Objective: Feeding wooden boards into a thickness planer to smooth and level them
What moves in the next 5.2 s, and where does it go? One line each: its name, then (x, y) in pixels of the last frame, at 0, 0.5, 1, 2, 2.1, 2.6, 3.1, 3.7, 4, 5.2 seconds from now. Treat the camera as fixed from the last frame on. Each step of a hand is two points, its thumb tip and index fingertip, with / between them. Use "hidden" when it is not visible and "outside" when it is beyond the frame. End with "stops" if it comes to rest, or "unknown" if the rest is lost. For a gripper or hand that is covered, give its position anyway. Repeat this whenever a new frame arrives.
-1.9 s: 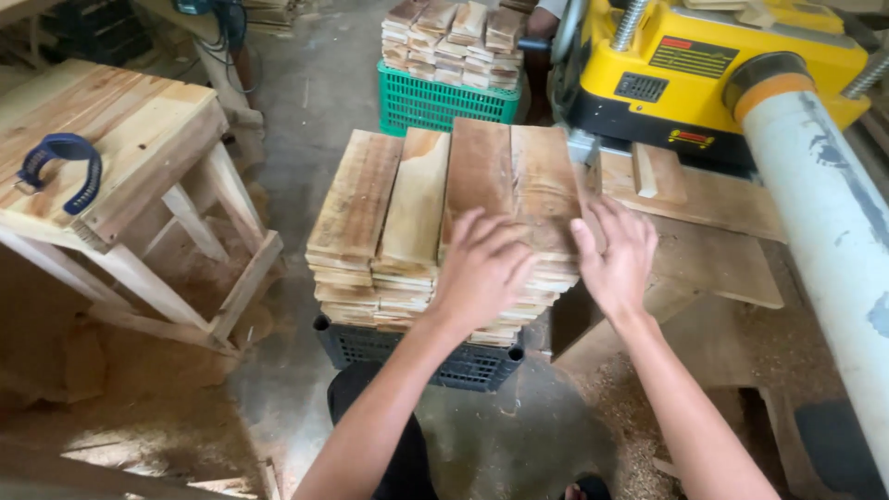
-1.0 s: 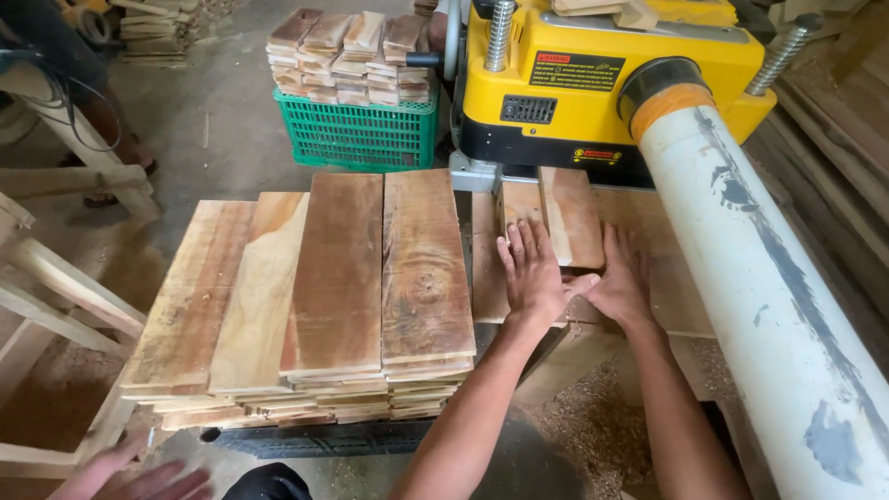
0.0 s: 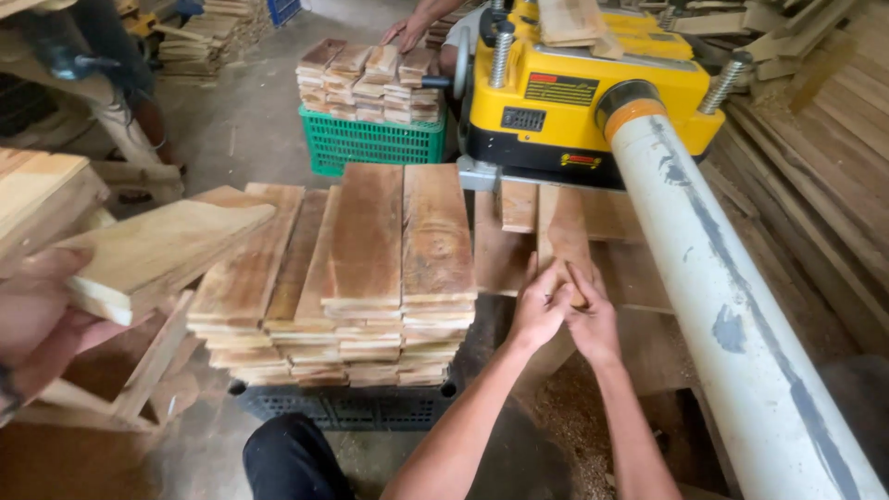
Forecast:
brown board with wavy pale edge: (563, 239) (423, 221) (295, 262) (314, 253) stops
orange striped wooden board: hidden hidden hidden hidden hidden (569, 181) (569, 181) (573, 183) (569, 195) (561, 206)
left hand: (573, 287)/(562, 256) (441, 297)/(426, 251) (293, 322)/(262, 283) (395, 279)/(397, 253) (448, 278)/(444, 252) (565, 274)/(542, 245) (574, 221)/(540, 188) (592, 222)/(556, 179) (582, 205)/(550, 183) (558, 249)/(539, 216)
right hand: (554, 297)/(572, 263) (437, 311)/(440, 266) (292, 344)/(293, 299) (411, 294)/(406, 267) (463, 276)/(467, 245) (560, 276)/(601, 255) (567, 227)/(608, 201) (559, 237)/(583, 183) (567, 208)/(596, 190) (555, 242)/(581, 222)

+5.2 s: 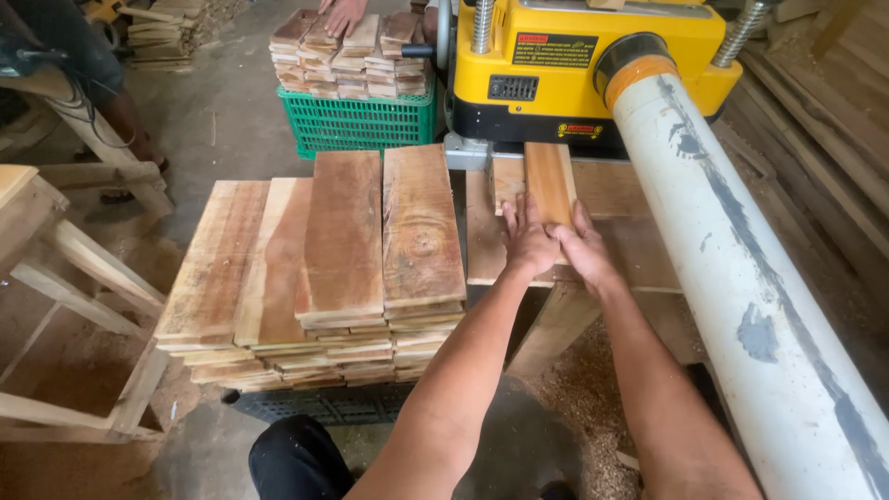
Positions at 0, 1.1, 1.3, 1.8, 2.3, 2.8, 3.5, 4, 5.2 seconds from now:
orange striped wooden board: (550, 185) (535, 242) (496, 205) (209, 247) (262, 257) (269, 244) (269, 244) (269, 244) hidden
narrow pinkish board with pale edge: hidden hidden hidden hidden hidden (545, 159) (545, 159) (558, 164) (535, 242)
left hand: (550, 232)/(529, 195) (541, 300)/(519, 256) (506, 285)/(473, 228) (220, 283)/(184, 248) (260, 271)/(248, 254) (300, 268)/(293, 251) (573, 214)/(538, 186) (596, 209)/(551, 161) (543, 292)/(542, 262)
right hand: (544, 226)/(574, 201) (542, 293)/(583, 256) (507, 271)/(549, 234) (211, 395)/(233, 273) (254, 365)/(269, 294) (373, 284)/(378, 253) (564, 218)/(597, 203) (560, 213)/(597, 157) (536, 308)/(552, 269)

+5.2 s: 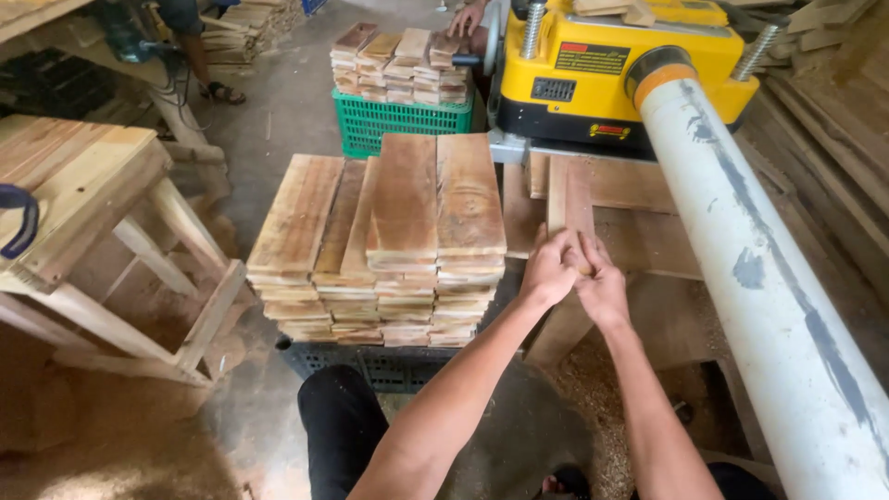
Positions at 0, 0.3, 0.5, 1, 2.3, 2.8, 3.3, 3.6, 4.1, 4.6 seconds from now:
narrow pinkish board with pale edge: (571, 206) (536, 172) (457, 143) (343, 200) (348, 211) stops
left hand: (573, 253)/(573, 230) (544, 222)/(549, 199) (468, 204)/(466, 175) (345, 240)/(337, 216) (442, 208)/(450, 192) (568, 263)/(555, 241) (591, 175)/(561, 169) (589, 177)/(564, 173) (593, 176)/(567, 164) (596, 177)/(563, 149)
right hand: (567, 265)/(583, 233) (536, 238)/(555, 205) (463, 225)/(477, 181) (351, 268)/(356, 221) (451, 227)/(459, 199) (606, 229)/(627, 223) (586, 189)/(628, 175) (583, 177)/(630, 164) (583, 186)/(629, 152) (585, 183)/(628, 146)

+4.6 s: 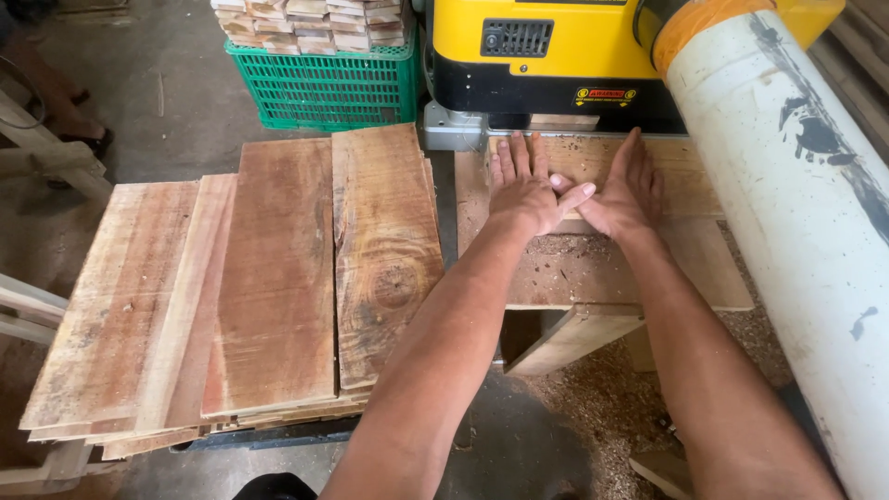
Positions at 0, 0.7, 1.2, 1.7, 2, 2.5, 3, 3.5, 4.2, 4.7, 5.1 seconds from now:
wide streaked brown and pale board: (563, 122) (563, 122) (570, 142) (571, 148) (569, 172) (572, 229) (539, 357) (278, 310) (253, 272) (275, 278) (275, 278)
left hand: (589, 187)/(535, 139) (586, 182)/(534, 143) (577, 213)/(590, 217) (581, 226)/(559, 134) (567, 251)/(561, 166) (573, 349)/(551, 247) outside/(501, 369) outside/(258, 375) (255, 419)/(189, 311) (345, 452)/(299, 338) (549, 330)/(536, 270)
right hand: (572, 195)/(634, 130) (572, 183)/(630, 109) (558, 166)/(624, 112) (551, 190)/(588, 130) (544, 220)/(585, 164) (544, 311)/(592, 246) (531, 429)/(569, 365) (280, 432)/(300, 364) (211, 426)/(251, 324) (381, 339)/(410, 271) (568, 274)/(614, 249)

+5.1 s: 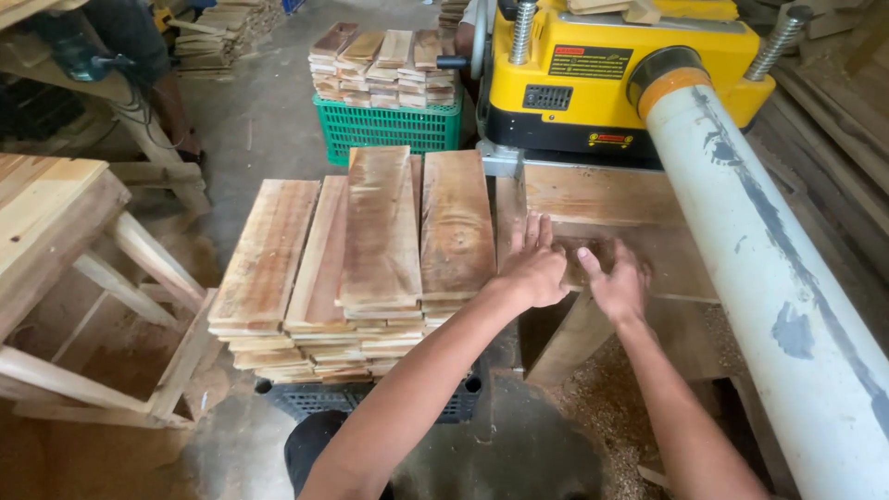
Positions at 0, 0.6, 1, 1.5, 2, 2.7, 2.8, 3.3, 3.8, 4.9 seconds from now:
dark brown wooden board: hidden (590, 153) (590, 153) (595, 163) (590, 182) (587, 227) (584, 244) (475, 232) (459, 235) (464, 217)
left hand: (565, 290)/(556, 250) (600, 244)/(581, 193) (605, 193)/(562, 160) (610, 213)/(579, 162) (592, 247)/(587, 184) (563, 295)/(580, 244) (566, 308)/(578, 257) (488, 331)/(463, 250) (405, 252)/(334, 218) (507, 264)/(491, 265)
right hand: (580, 250)/(615, 240) (587, 212)/(629, 193) (583, 201)/(636, 156) (574, 206)/(615, 148) (569, 224)/(597, 176) (565, 299)/(599, 242) (567, 316)/(601, 248) (459, 334)/(488, 241) (438, 332)/(482, 259) (560, 268)/(595, 237)

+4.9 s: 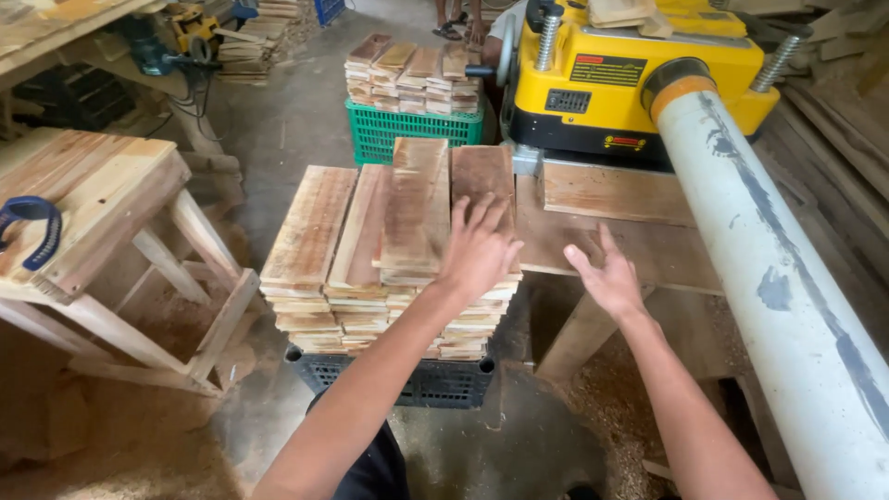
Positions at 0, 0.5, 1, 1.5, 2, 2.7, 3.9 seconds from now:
pale cream wooden board: hidden hidden (609, 152) (613, 164) (600, 177) (597, 209) (353, 192)
left hand: (521, 244)/(507, 246) (609, 214)/(580, 190) (610, 203)/(569, 176) (604, 183)/(573, 161) (614, 222)/(589, 175) (576, 245)/(577, 230) (314, 253)/(300, 221)
right hand: (568, 249)/(601, 226) (603, 201)/(649, 198) (585, 186)/(646, 165) (596, 183)/(643, 154) (583, 214)/(624, 166) (572, 263)/(606, 222) (346, 278)/(357, 214)

